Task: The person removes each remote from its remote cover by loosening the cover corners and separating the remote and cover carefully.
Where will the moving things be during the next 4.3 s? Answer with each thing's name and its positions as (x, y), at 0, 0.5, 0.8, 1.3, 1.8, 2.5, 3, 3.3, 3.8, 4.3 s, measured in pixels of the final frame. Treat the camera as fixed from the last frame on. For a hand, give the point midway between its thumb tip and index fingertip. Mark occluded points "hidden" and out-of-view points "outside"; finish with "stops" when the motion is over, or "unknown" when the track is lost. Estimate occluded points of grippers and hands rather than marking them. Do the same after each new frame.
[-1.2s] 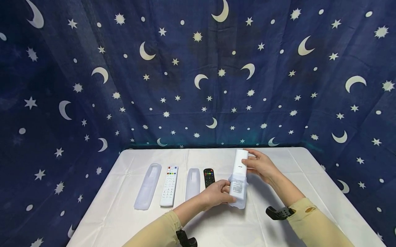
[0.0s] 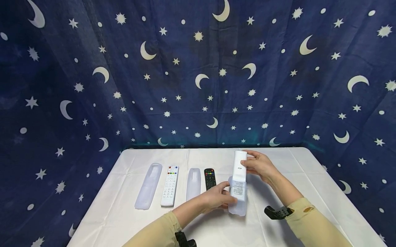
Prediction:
translucent silicone remote cover: (238, 193) (238, 194) (238, 193) (239, 196) (238, 197) (238, 199) stops

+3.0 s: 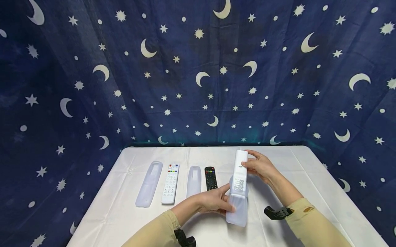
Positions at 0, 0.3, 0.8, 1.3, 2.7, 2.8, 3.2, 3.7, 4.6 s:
white remote with a label on its back: (240, 174) (240, 172) (240, 169) (240, 171) (247, 166) (251, 161) (255, 159) (257, 160) (258, 170)
translucent silicone remote cover: (238, 200) (237, 199) (238, 199) (238, 200) (239, 214) (238, 214) (237, 209) (235, 192) (236, 183)
left hand: (239, 198) (239, 194) (238, 195) (239, 195) (240, 205) (240, 207) (238, 199) (234, 183) (235, 175)
right hand: (245, 157) (246, 155) (245, 156) (245, 157) (255, 154) (258, 152) (263, 151) (264, 154) (263, 172)

